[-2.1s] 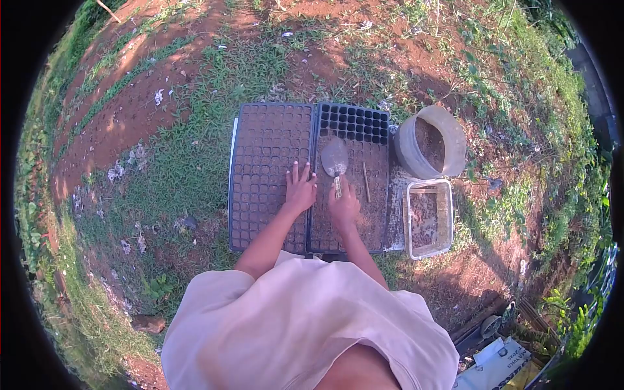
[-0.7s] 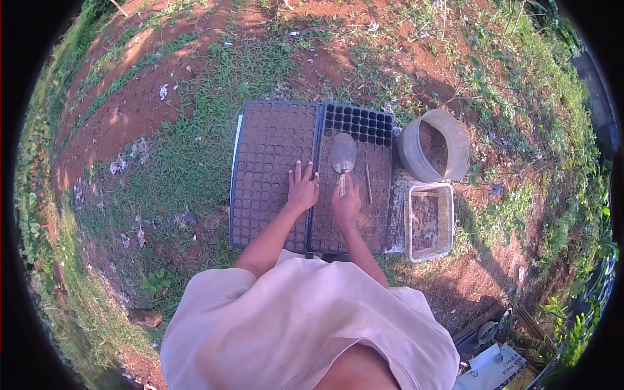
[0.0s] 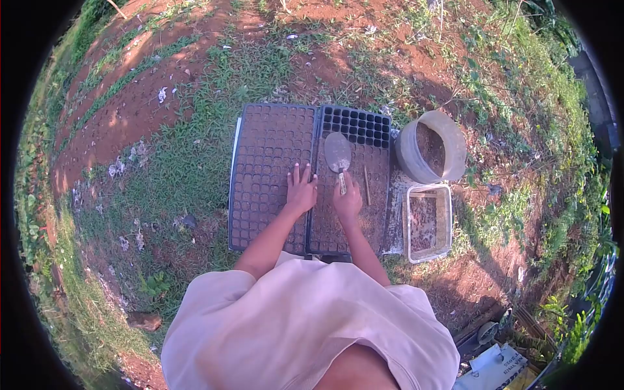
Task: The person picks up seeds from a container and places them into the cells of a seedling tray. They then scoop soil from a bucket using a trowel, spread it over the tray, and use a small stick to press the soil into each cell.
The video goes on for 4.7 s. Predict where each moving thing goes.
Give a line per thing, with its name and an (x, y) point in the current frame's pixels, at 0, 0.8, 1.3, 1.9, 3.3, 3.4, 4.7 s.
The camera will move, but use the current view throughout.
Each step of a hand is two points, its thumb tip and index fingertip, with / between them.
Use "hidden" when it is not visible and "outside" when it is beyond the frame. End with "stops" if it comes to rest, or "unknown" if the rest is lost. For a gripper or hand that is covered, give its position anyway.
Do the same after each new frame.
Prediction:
metal hand trowel: (339, 162) (362, 166) (417, 171) (449, 163) (440, 164) stops
small wooden stick: (368, 185) (368, 185) (368, 185) (368, 185) (367, 180) (367, 179) (346, 162)
left hand: (314, 189)/(314, 178) (316, 183)/(317, 174) (385, 164)/(383, 153) (421, 169)/(419, 155) (323, 197)/(320, 186) (318, 193)/(315, 181) (313, 178)/(313, 162)
right hand: (338, 182)/(346, 169) (365, 189)/(372, 180) (447, 186)/(448, 188) (471, 157)/(477, 160) (364, 194)/(369, 186) (364, 194)/(370, 187) (346, 162)/(345, 160)

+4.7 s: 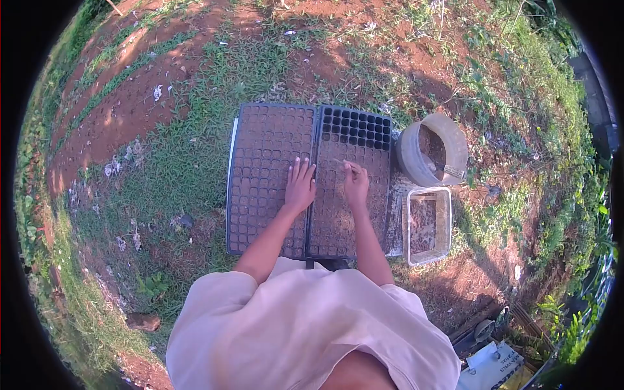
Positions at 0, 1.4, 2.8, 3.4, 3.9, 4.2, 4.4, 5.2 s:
right hand: (346, 165)/(345, 163) (334, 157)/(333, 158) stops

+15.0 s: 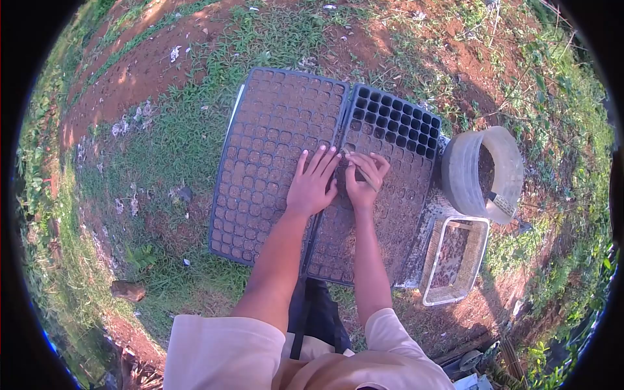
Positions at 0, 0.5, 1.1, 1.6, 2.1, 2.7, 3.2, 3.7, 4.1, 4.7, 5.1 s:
small wooden stick: (363, 173) (363, 171) (366, 165) (372, 168) (375, 195) (385, 192) stops
right hand: (355, 164)/(351, 159) (353, 162)/(350, 156) (358, 158)/(357, 152) (363, 158)/(362, 154) (354, 222)/(379, 200) (434, 287)/(444, 284) (452, 281)/(455, 277) (452, 263)/(457, 253) (444, 250)/(450, 237) (443, 249)/(447, 243) (449, 251)/(452, 246)

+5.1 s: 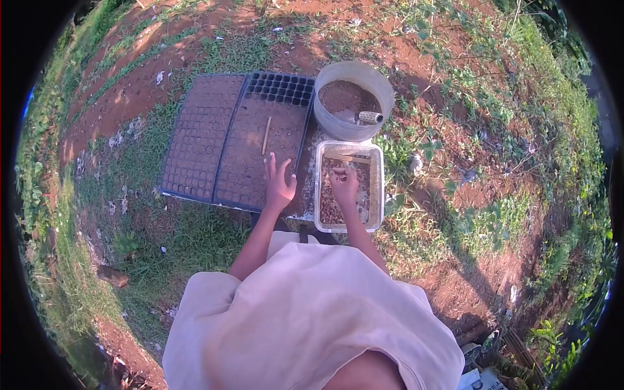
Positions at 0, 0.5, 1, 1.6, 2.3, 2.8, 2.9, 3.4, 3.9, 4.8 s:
small wooden stick: (266, 136) (266, 136) (266, 136) (266, 136) (266, 136) (266, 136) (266, 136) (270, 128) (250, 121) (256, 115)
left hand: (293, 177)/(289, 160) (245, 159)/(243, 145) (232, 135)/(233, 121) (232, 132)/(237, 117) stops
right hand: (332, 173)/(335, 169) (284, 144)/(287, 140) (257, 122)/(260, 120) (247, 109)/(248, 106) (241, 116)/(245, 108) (244, 115)/(250, 109) (244, 115)/(250, 109) (267, 137)/(271, 130) (255, 126)/(253, 121) (258, 121)/(257, 115)

